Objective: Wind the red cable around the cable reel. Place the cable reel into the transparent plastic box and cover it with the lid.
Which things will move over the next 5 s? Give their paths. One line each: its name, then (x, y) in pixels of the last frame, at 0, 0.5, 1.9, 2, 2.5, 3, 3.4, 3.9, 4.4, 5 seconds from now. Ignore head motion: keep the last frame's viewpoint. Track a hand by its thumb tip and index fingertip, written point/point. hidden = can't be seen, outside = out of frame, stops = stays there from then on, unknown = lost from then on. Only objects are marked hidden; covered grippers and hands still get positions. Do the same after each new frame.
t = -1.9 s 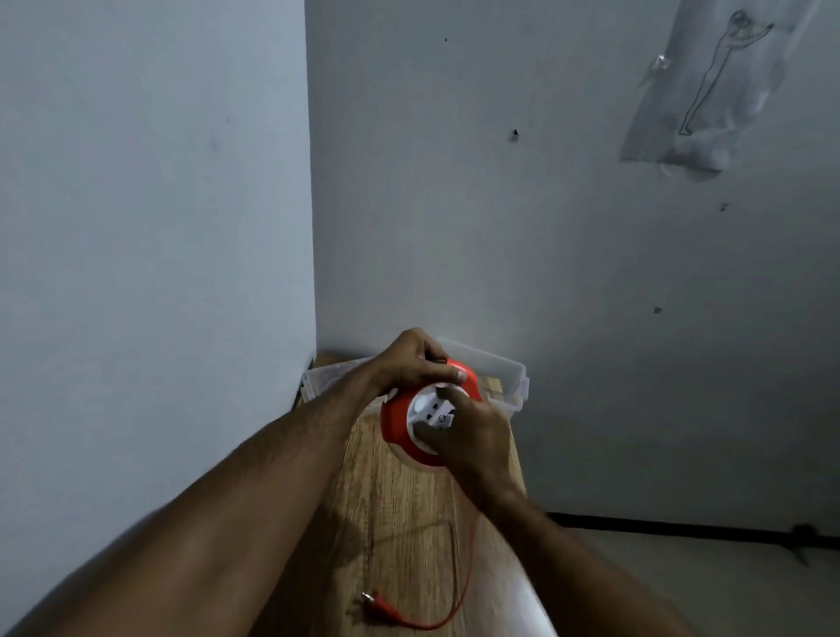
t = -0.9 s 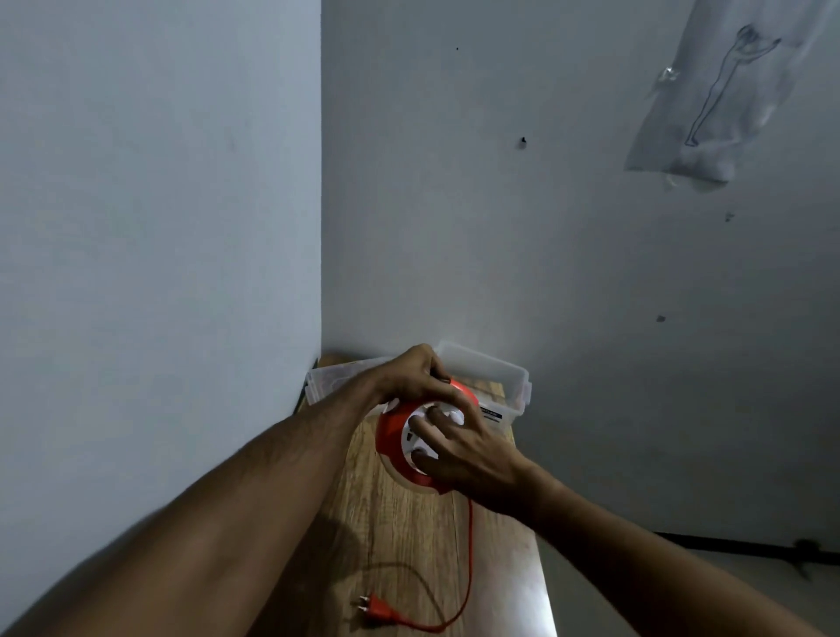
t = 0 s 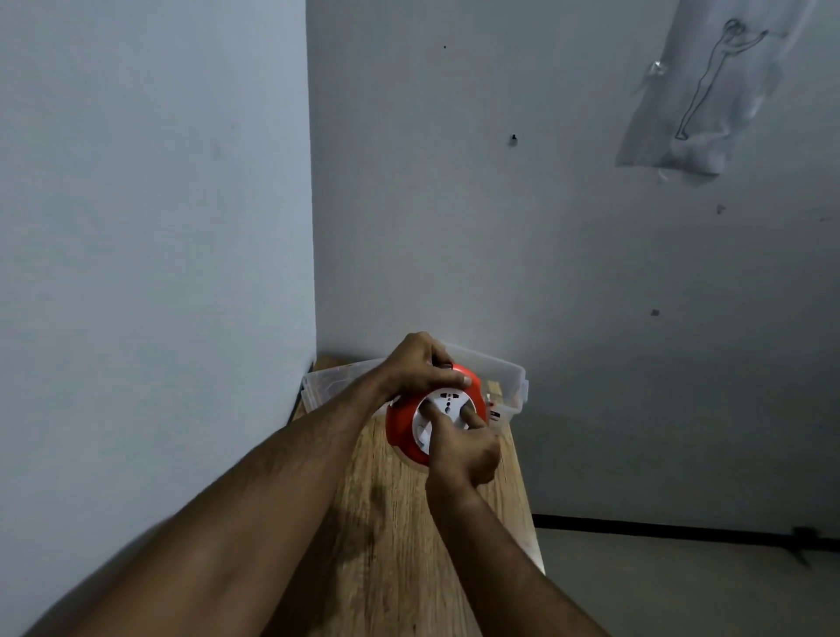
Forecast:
red and white cable reel: (437, 418) (416, 423) (420, 418) (420, 417) (425, 413) (417, 421) (378, 457) (323, 532) (297, 582) (299, 583)
left hand: (468, 380)/(450, 385) (453, 382)/(441, 387) (451, 377)/(439, 381) (447, 377)/(438, 381) (439, 371)/(427, 376) (394, 382)/(390, 397) (340, 420)/(345, 430) (287, 507)/(276, 516) (266, 565)/(236, 566) (294, 518)/(282, 507)
right hand: (428, 404)/(466, 405) (430, 460)/(404, 425) (394, 427)/(424, 380) (398, 428)/(422, 390) (491, 437)/(463, 461) (445, 421)/(452, 401) (405, 433)/(408, 410) (348, 503)/(339, 483) (325, 543)/(321, 518) (353, 497)/(366, 475)

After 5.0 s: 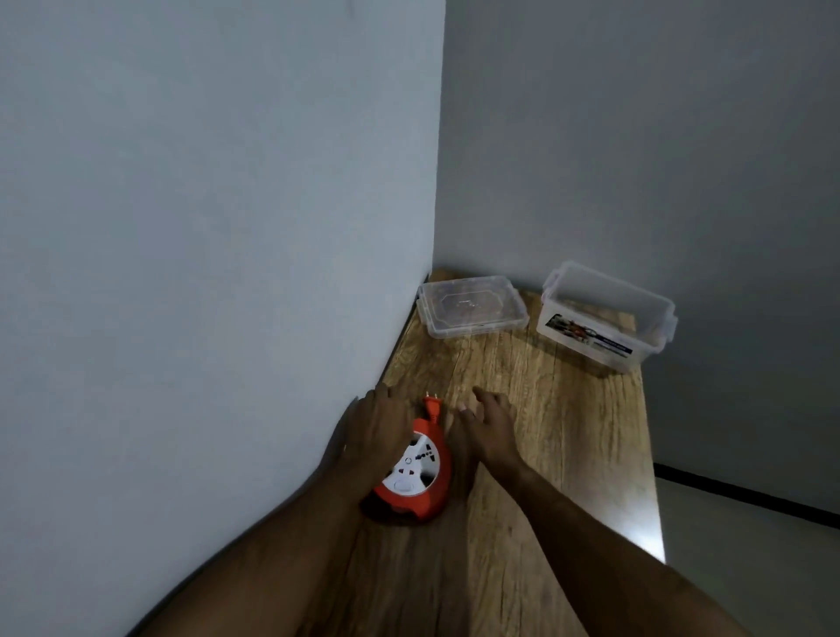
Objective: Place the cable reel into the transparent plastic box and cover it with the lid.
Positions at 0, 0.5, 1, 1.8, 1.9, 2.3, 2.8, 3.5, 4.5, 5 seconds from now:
red and white cable reel: (411, 468) (424, 471) (424, 471) (424, 471) (424, 471) (424, 471) (424, 471) (424, 471) (391, 466) (467, 390)
transparent plastic box: (605, 318) (605, 318) (606, 312) (593, 325) (589, 331) (559, 384) (539, 428) (552, 437) stops
left hand: (407, 413)/(397, 401) (523, 308)/(505, 287) (569, 266)/(549, 265) (552, 279)/(561, 293) (548, 284)/(554, 300) (510, 343)/(509, 347) (486, 398)/(486, 398) (423, 375)/(417, 365) (373, 458)/(350, 441) (448, 386)/(420, 363)
right hand: (461, 406)/(475, 388) (607, 342)/(623, 328) (673, 313)/(693, 319) (666, 323)/(653, 319) (665, 327)/(653, 323) (645, 379)/(625, 376) (626, 426)/(608, 421) (529, 388)/(537, 360) (408, 464)/(414, 427) (490, 396)/(506, 349)

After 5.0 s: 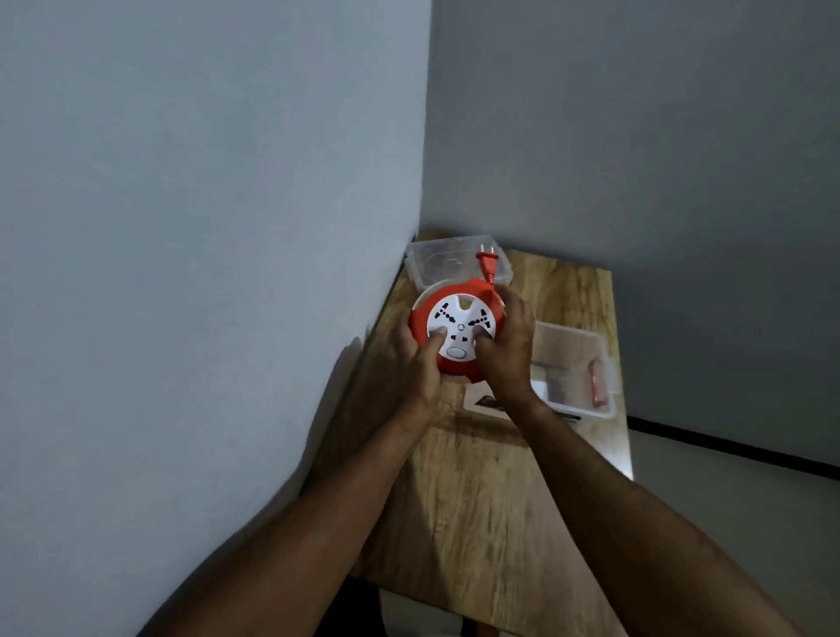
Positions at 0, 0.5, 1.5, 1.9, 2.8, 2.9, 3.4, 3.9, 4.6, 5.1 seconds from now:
red and white cable reel: (458, 328) (537, 361) (526, 372) stops
transparent plastic lid: (457, 261) (457, 261) (457, 261) (457, 261) (457, 261) (457, 261) (456, 259) (454, 265) (500, 231) (558, 264)
left hand: (441, 323)/(413, 305) (528, 344)/(511, 320) (518, 356)/(515, 323) (515, 351)/(519, 324) (502, 289)/(482, 250) (480, 271)/(456, 243) (435, 253)/(410, 249) (425, 270)/(410, 257) (453, 226)/(442, 213) (505, 244)/(493, 238)
right hand: (479, 333)/(494, 289) (555, 374)/(581, 341) (543, 383)/(554, 378) (538, 382)/(557, 381) (543, 294)/(558, 283) (533, 278)/(549, 264) (502, 249)/(514, 244) (503, 261)/(503, 266) (563, 229)/(563, 226) (638, 281)/(627, 280)

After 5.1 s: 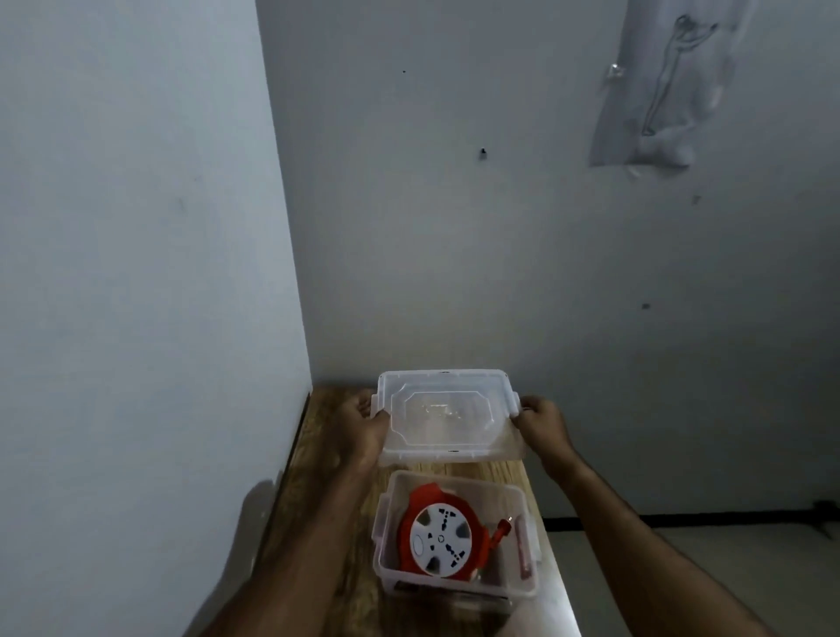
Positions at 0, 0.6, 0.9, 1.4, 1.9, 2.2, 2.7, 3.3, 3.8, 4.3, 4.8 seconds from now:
transparent plastic lid: (445, 415) (463, 505) (456, 535) (457, 527) (463, 531) (457, 527) stops
left hand: (391, 408)/(379, 403) (398, 493)/(386, 481) (389, 518)/(377, 504) (391, 514)/(387, 506) (436, 511)/(418, 487) (463, 518)/(431, 496) (457, 535)/(427, 503) (462, 539)/(437, 480) (410, 503)/(397, 471) (402, 498)/(401, 518) (399, 501)/(392, 506)
right hand: (516, 418)/(507, 418) (544, 517)/(536, 515) (536, 553)/(527, 560) (534, 544)/(527, 553) (531, 543)/(520, 545) (528, 546)/(519, 544) (533, 547)/(529, 548) (475, 522)/(496, 484) (462, 532)/(473, 490) stops

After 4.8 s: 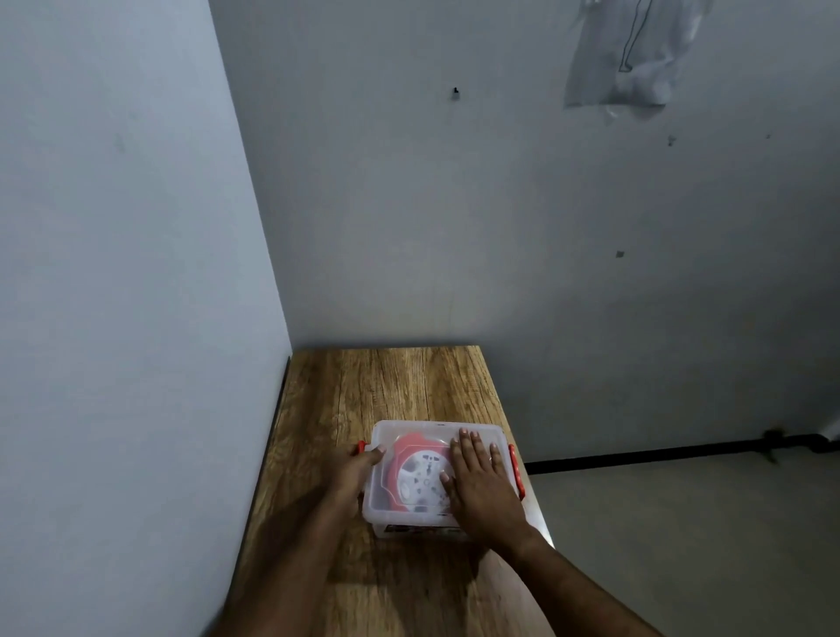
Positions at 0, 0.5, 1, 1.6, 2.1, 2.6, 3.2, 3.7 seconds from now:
red and white cable reel: (421, 477) (421, 477) (427, 478) (412, 435) (390, 361) (381, 349) (382, 344) (384, 335)
transparent plastic box: (437, 485) (437, 485) (441, 486) (427, 451) (405, 386) (396, 377) (396, 373) (396, 360)
transparent plastic lid: (437, 472) (439, 472) (440, 473) (425, 434) (402, 364) (392, 355) (393, 352) (393, 341)
left hand: (384, 452)/(378, 458) (376, 450)/(372, 451) (389, 465)/(385, 472) (382, 429)/(379, 437) (365, 363)/(359, 373) (358, 353)/(351, 365) (383, 385)/(374, 367) (373, 398)/(368, 361)
right hand: (449, 473)/(457, 436) (446, 474)/(455, 438) (486, 466)/(489, 458) (469, 427)/(466, 421) (439, 357)/(438, 352) (425, 346)/(424, 346) (403, 398)/(402, 353) (401, 377)/(404, 341)

